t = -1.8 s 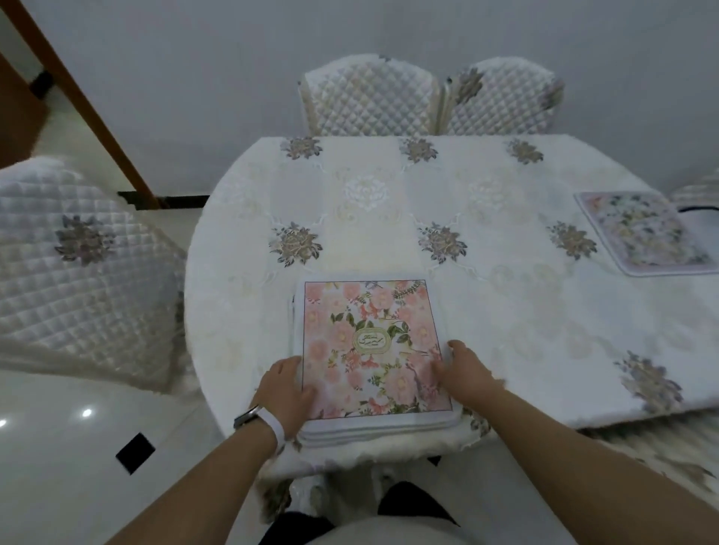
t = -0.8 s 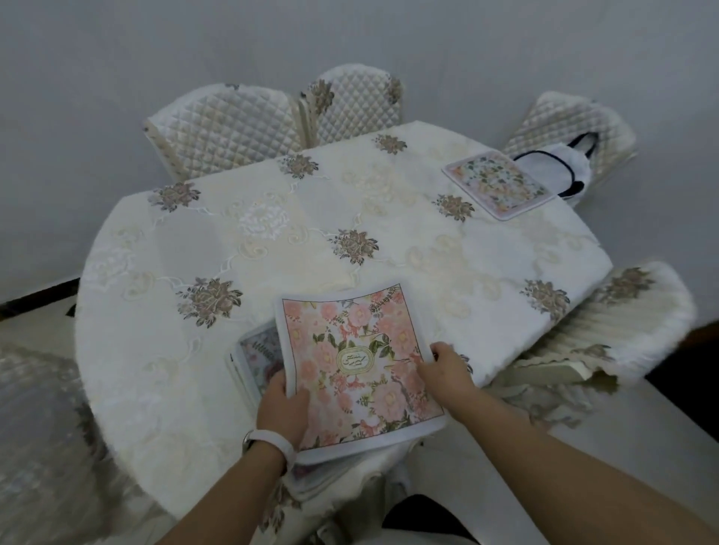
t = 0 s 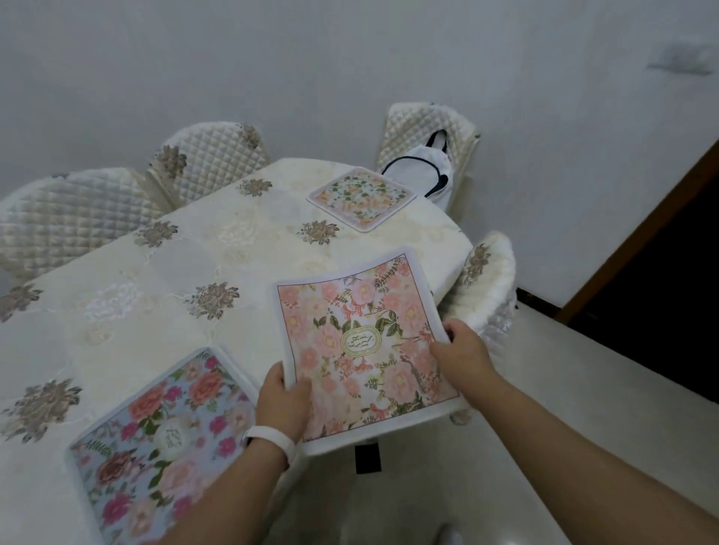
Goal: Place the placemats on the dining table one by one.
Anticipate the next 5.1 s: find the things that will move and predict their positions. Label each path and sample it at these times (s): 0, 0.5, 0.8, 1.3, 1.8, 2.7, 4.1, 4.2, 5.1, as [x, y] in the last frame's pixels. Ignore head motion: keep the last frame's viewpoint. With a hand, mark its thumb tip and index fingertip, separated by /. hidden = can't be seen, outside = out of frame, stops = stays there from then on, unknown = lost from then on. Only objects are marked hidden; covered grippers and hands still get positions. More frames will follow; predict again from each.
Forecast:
pink floral placemat: [361, 346] [470, 293] [473, 276] [459, 221] [407, 239] [382, 286] [381, 295] [381, 294] [381, 289]
left hand: [304, 378]/[307, 365] [417, 311]/[419, 299] [427, 291]/[428, 281] [419, 239]/[421, 235] [380, 257]/[378, 250] [366, 314]/[356, 309] [345, 278]/[316, 276] [344, 284]/[313, 289] [373, 305]/[346, 304]
right hand: [435, 341]/[431, 334] [553, 289]/[548, 281] [550, 268]/[546, 262] [519, 203]/[514, 199] [450, 217]/[449, 216] [421, 259]/[419, 256] [370, 250]/[361, 237] [379, 245]/[373, 232] [408, 260]/[395, 247]

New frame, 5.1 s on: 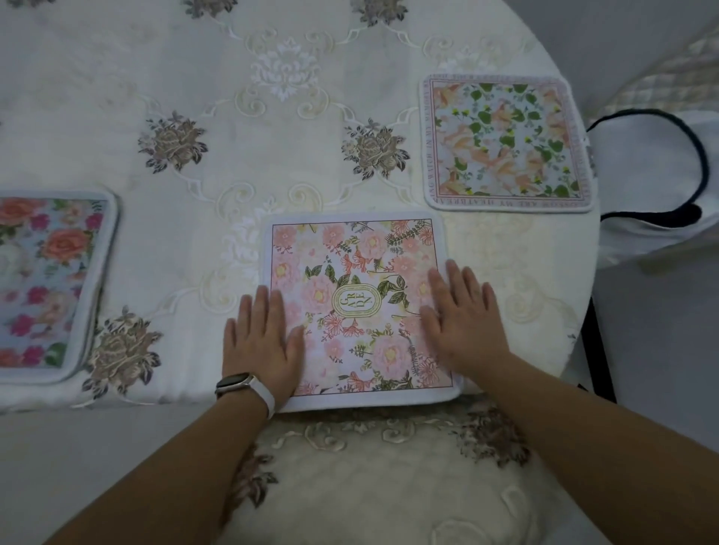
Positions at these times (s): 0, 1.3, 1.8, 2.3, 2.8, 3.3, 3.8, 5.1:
left hand: [296, 326]/[274, 289] [235, 376]/[219, 345] outside/[51, 485] outside outside outside outside outside
right hand: [426, 305]/[436, 268] [429, 321]/[429, 298] [262, 348]/[243, 287] outside outside outside/[9, 341] [42, 290]/[77, 273] [16, 294]/[25, 281]

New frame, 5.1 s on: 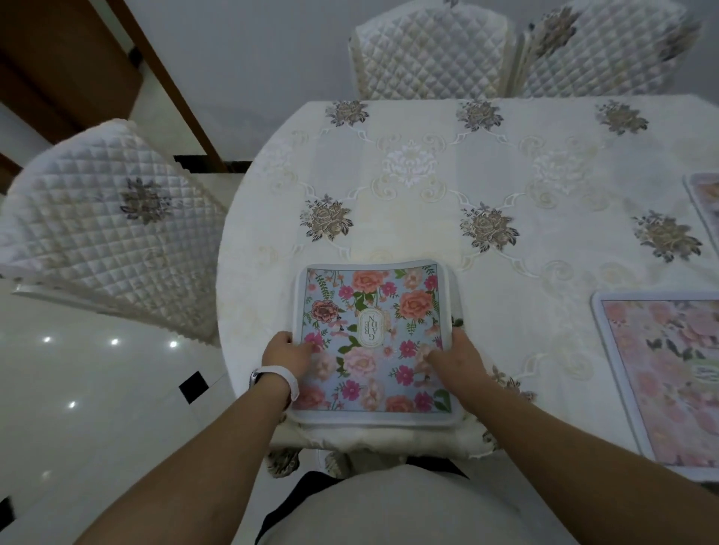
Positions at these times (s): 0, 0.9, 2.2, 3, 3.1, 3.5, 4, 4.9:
blue floral placemat: [372, 337] [235, 381] outside outside outside outside outside [117, 51]
left hand: [310, 342]/[305, 347] [159, 446]/[156, 441] outside outside outside outside outside [74, 22]/[77, 26]
right hand: [431, 352]/[431, 341] [295, 356]/[288, 347] outside outside outside outside outside [115, 57]/[111, 46]

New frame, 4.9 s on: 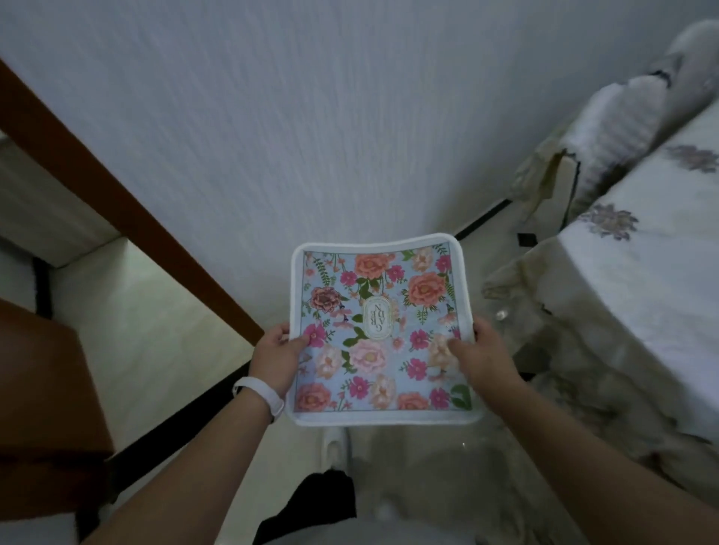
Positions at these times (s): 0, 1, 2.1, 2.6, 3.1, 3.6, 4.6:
blue floral placemat: [379, 326] [464, 135] [648, 64] outside outside outside outside
left hand: [314, 330]/[309, 332] [415, 132]/[415, 131] [610, 47]/[608, 48] [711, 36]/[708, 41] outside outside outside
right hand: [449, 337]/[446, 326] [511, 148]/[517, 144] [682, 90]/[691, 85] outside outside outside outside

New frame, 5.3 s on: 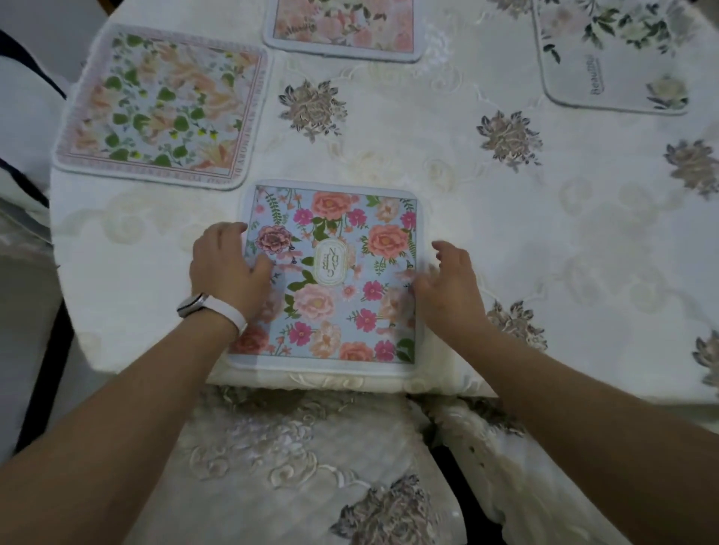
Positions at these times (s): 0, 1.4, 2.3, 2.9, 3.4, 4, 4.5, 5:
blue floral placemat: [329, 272] [333, 261] [331, 265] [329, 263] [316, 265] stops
left hand: [260, 253]/[240, 228] [329, 305]/[328, 268] [323, 329]/[322, 293] [315, 343]/[301, 296] [289, 357]/[267, 312] [495, 364]/[483, 318] [672, 376]/[628, 318] outside/[712, 340]
right hand: [420, 271]/[436, 242] [334, 306]/[339, 270] [332, 328]/[347, 287] [361, 340]/[382, 291] [419, 346]/[430, 300] [644, 352]/[634, 315] outside outside

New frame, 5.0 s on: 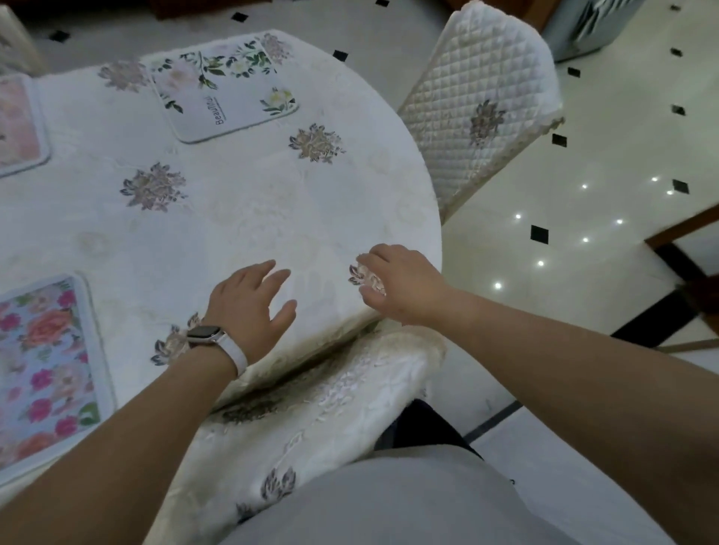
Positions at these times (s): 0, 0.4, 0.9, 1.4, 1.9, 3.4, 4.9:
left hand: [291, 302]/[283, 278] [390, 263]/[375, 243] [551, 197]/[528, 183] [580, 115]/[564, 108] [594, 49]/[582, 47] outside outside
right hand: [366, 288]/[365, 265] [447, 257]/[437, 232] [589, 192]/[576, 168] [625, 131]/[617, 122] [636, 57]/[628, 55] outside outside

